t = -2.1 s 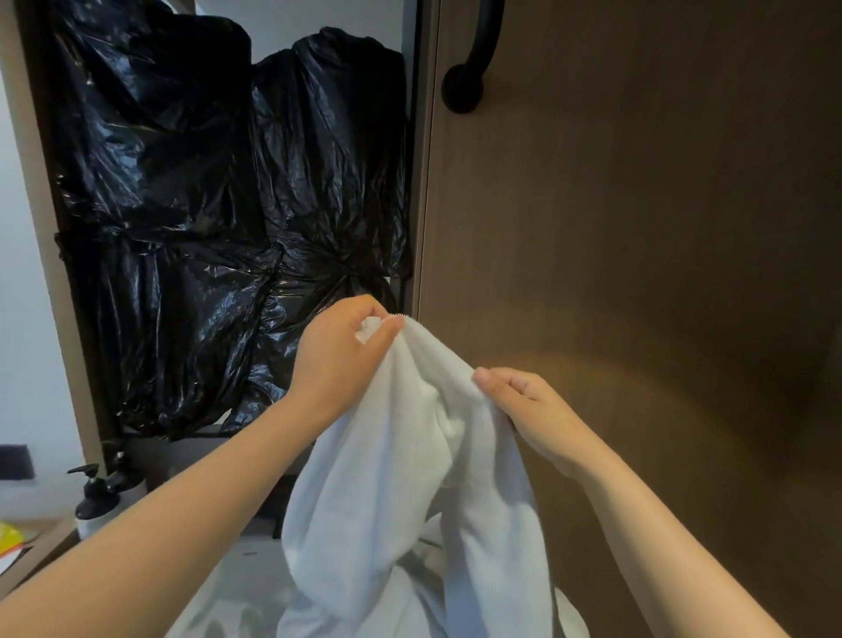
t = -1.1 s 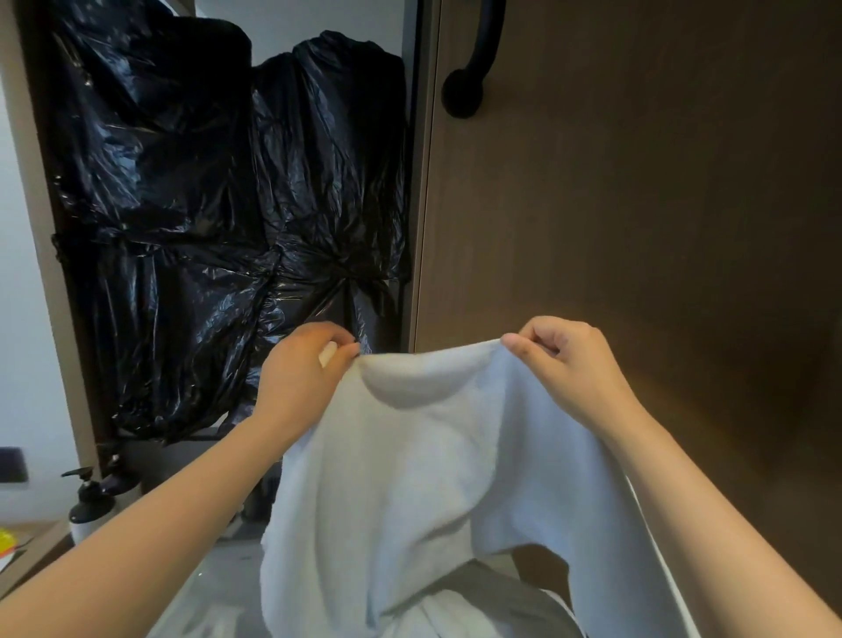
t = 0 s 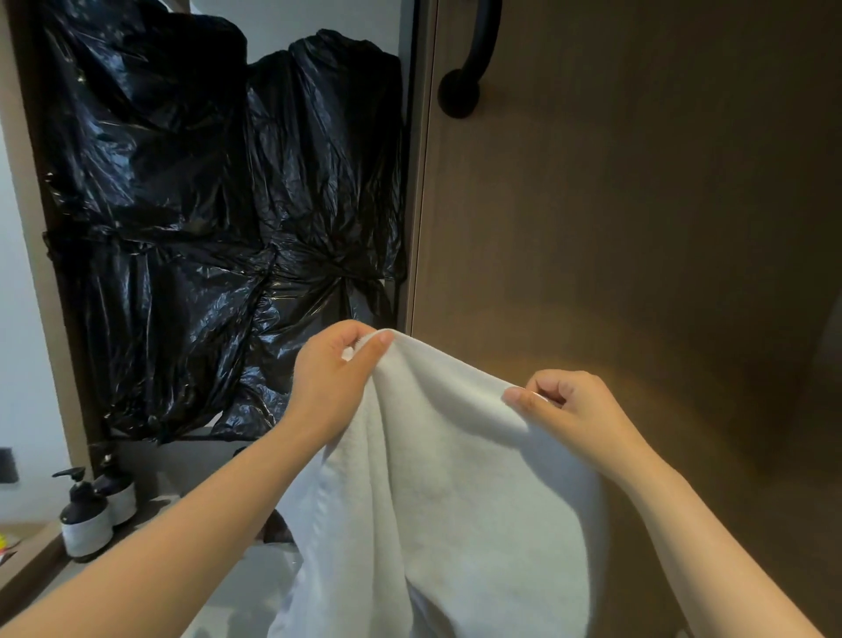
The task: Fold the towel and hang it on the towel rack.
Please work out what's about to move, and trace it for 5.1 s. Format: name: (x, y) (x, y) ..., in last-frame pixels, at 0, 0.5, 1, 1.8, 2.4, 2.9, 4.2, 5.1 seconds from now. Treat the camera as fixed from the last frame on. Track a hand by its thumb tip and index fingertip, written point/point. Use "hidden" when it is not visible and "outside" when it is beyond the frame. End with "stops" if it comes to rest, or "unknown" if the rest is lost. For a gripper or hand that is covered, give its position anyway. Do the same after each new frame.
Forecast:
white hand towel: (454, 500) (461, 509) (494, 524) (483, 551) outside outside outside outside
left hand: (383, 332)/(384, 351) (445, 376)/(437, 353) (488, 423)/(485, 431) (451, 433)/(442, 425) (392, 550)/(387, 553) (374, 581)/(380, 581) (394, 613)/(402, 599) (386, 605)/(400, 585)
right hand: (505, 390)/(542, 421) (512, 384)/(544, 421) (498, 385)/(513, 418) (531, 417)/(536, 441) (506, 558)/(500, 575) (472, 585)/(465, 590) (413, 595)/(412, 589) (410, 592)/(406, 582)

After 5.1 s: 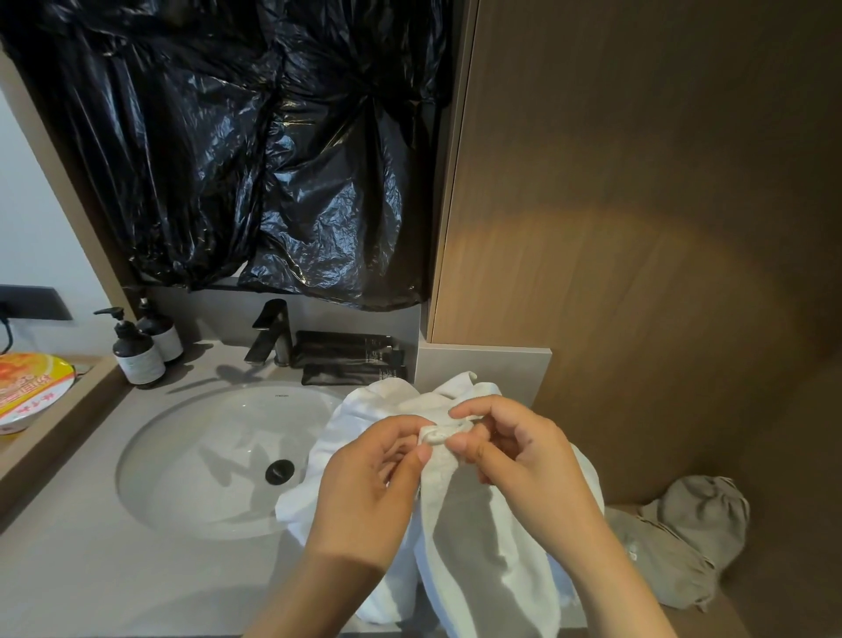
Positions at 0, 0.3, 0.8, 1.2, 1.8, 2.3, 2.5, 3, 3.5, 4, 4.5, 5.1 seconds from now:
white hand towel: (467, 539) (451, 518) (374, 473) (358, 474) (388, 418) (459, 314) (463, 308) (438, 357) (456, 472) (453, 489) (449, 484) (442, 451)
left hand: (424, 445)/(439, 429) (404, 410)/(426, 400) (316, 298)/(339, 288) (304, 278)/(329, 271) (283, 203)/(302, 186) (271, 132)/(284, 114) (273, 117)/(284, 96) (330, 150)/(341, 130) (456, 354)/(455, 348) (448, 428)/(439, 413) (446, 431)/(434, 452) (386, 411)/(351, 442)
right hand: (450, 436)/(447, 427) (443, 414)/(449, 439) (477, 432)/(514, 468) (499, 460)/(513, 489) (565, 365)/(585, 387) (667, 156)/(664, 145) (665, 145)/(675, 164) (623, 261)/(637, 265) (495, 370)/(480, 351) (480, 391)/(471, 395) (489, 357)/(477, 366) (551, 274)/(535, 281)

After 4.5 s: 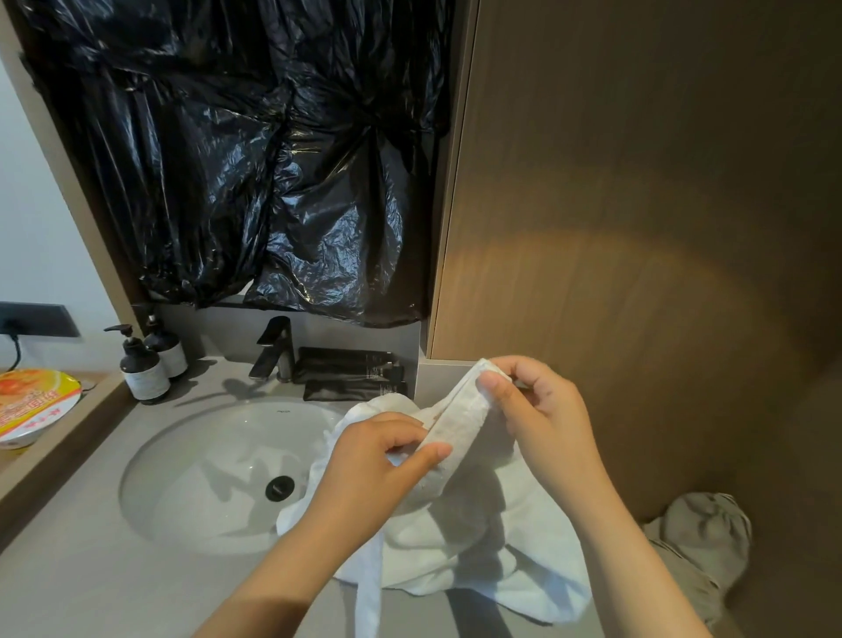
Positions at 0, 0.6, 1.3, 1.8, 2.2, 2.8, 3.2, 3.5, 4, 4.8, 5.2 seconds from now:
white hand towel: (447, 493) (441, 462) (485, 352) (473, 325) (484, 353) (463, 451) (448, 475) (442, 489) (446, 494) (462, 443) (457, 360)
left hand: (445, 442)/(433, 463) (387, 424)/(353, 454) (348, 304)/(339, 319) (354, 238)/(289, 263) (336, 245)/(343, 239) (418, 372)/(423, 376) (419, 455)/(419, 431) (417, 470)/(415, 438) (407, 469)/(416, 481) (389, 456)/(394, 465) (368, 295)/(364, 285)
right hand: (485, 370)/(473, 380) (541, 293)/(527, 300) (632, 133)/(607, 151) (683, 158)/(646, 198) (678, 210)/(650, 240) (516, 364)/(515, 347) (464, 443)/(453, 409) (447, 457)/(441, 462) (446, 450)/(440, 440) (515, 356)/(505, 372) (594, 218)/(571, 237)

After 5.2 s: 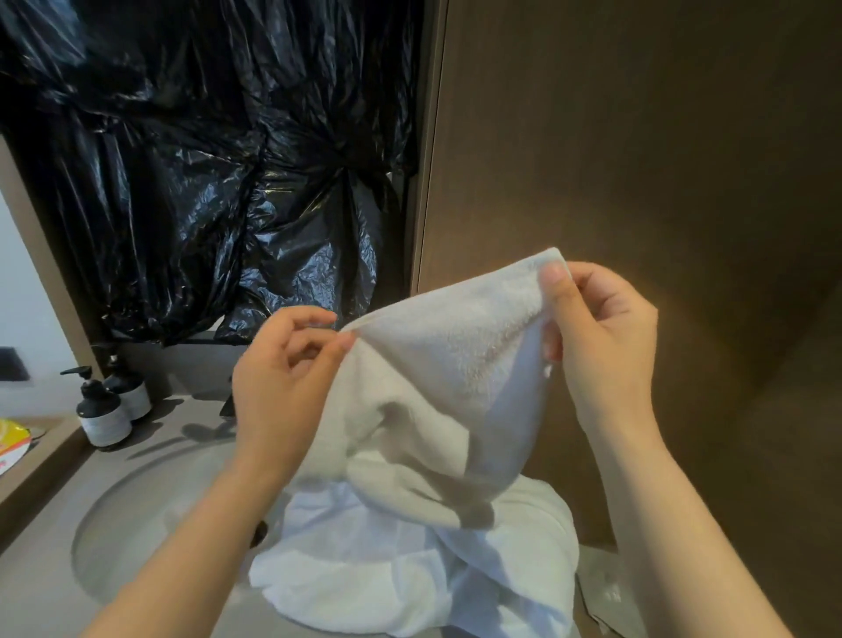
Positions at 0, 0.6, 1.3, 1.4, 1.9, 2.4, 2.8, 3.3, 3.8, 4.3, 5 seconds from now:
white hand towel: (434, 395) (456, 546) (450, 572) (448, 574) (445, 577) (454, 574) (451, 571) (448, 552) (459, 548) (460, 552) (466, 552)
left hand: (346, 335)/(343, 325) (398, 481)/(410, 483) (407, 517)/(413, 510) (383, 520)/(385, 504) (324, 536)/(345, 554) (336, 535)/(353, 530) (312, 526)/(308, 526) (307, 492)/(311, 486) (346, 509)/(344, 505) (353, 492)/(341, 489) (361, 503)/(362, 500)
right hand: (552, 262)/(533, 278) (538, 457)/(539, 492) (429, 507)/(422, 509) (433, 507)/(433, 516) (445, 506)/(443, 514) (459, 501)/(457, 506) (468, 497)/(464, 500) (484, 479)/(480, 482) (481, 459)/(479, 462) (480, 468)/(478, 473) (480, 471)/(479, 477)

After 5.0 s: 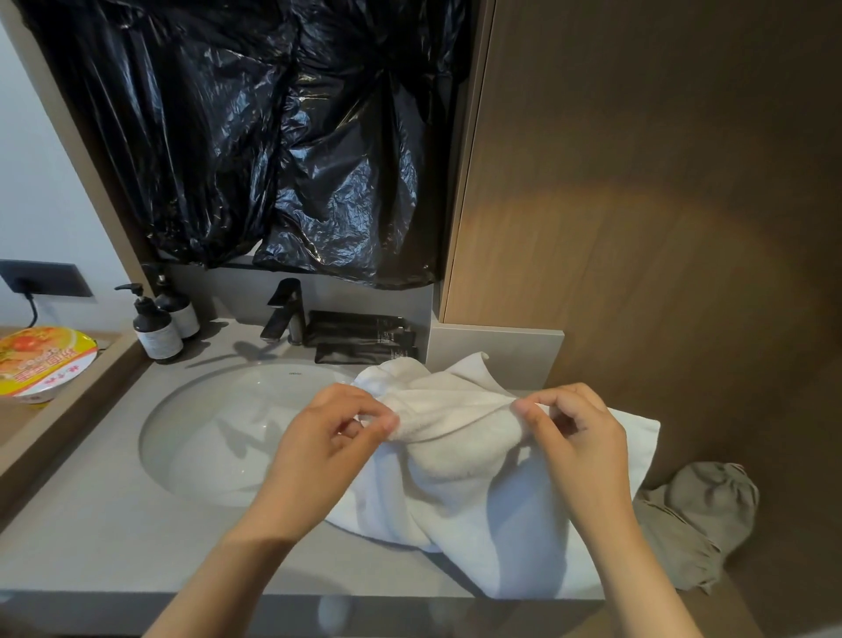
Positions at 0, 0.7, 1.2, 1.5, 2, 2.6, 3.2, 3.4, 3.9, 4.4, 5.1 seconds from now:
white hand towel: (500, 480) (485, 480) (484, 424) (489, 437) (475, 483) (481, 485) (506, 339) (523, 255) (504, 317) (444, 428) (427, 471)
left hand: (394, 424)/(395, 421) (372, 410)/(329, 442) (383, 306)/(382, 263) (378, 321)/(355, 317) (386, 383)/(366, 388) (378, 371)/(362, 381) (419, 158)/(408, 190) (428, 11)/(411, 62) (466, 116)/(445, 168) (440, 304)/(442, 335) (431, 351)/(449, 357)
right hand: (519, 404)/(518, 410) (521, 401)/(519, 405) (539, 323)/(537, 328) (522, 342)/(526, 351) (526, 430)/(531, 417) (592, 453)/(606, 480) (708, 174)/(685, 197) (789, 34)/(759, 50) (613, 100)/(629, 108) (491, 325)/(482, 334) (446, 373)/(445, 385)

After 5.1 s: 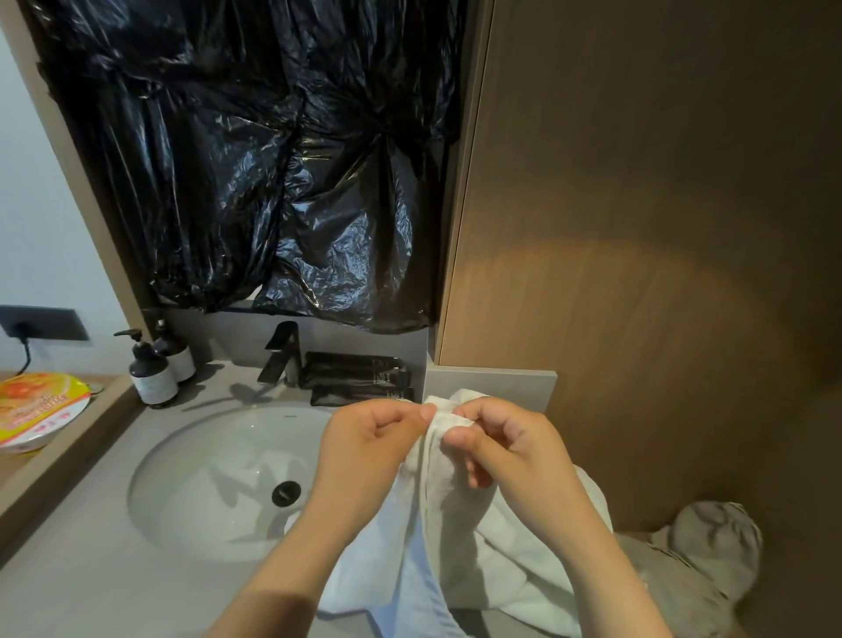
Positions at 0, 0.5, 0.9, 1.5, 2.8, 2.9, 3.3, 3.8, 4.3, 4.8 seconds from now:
white hand towel: (428, 526) (430, 530) (416, 490) (433, 478) (488, 496) (497, 498) (509, 504) (489, 553) (496, 551) (497, 543)
left hand: (430, 404)/(447, 410) (432, 437)/(443, 425) (380, 402)/(392, 390) (355, 374)/(368, 371) (427, 476)/(416, 421) (452, 485)/(424, 397) (425, 482)/(402, 491) (447, 483)/(429, 455) (355, 562)/(350, 556) outside
right hand: (445, 426)/(444, 439) (455, 421)/(454, 428) (475, 467)/(480, 469) (505, 412)/(544, 420) (510, 389)/(544, 431) (510, 392)/(539, 437) (590, 387)/(608, 432) (581, 490)/(601, 475) (493, 509)/(490, 507) (384, 596)/(402, 621)

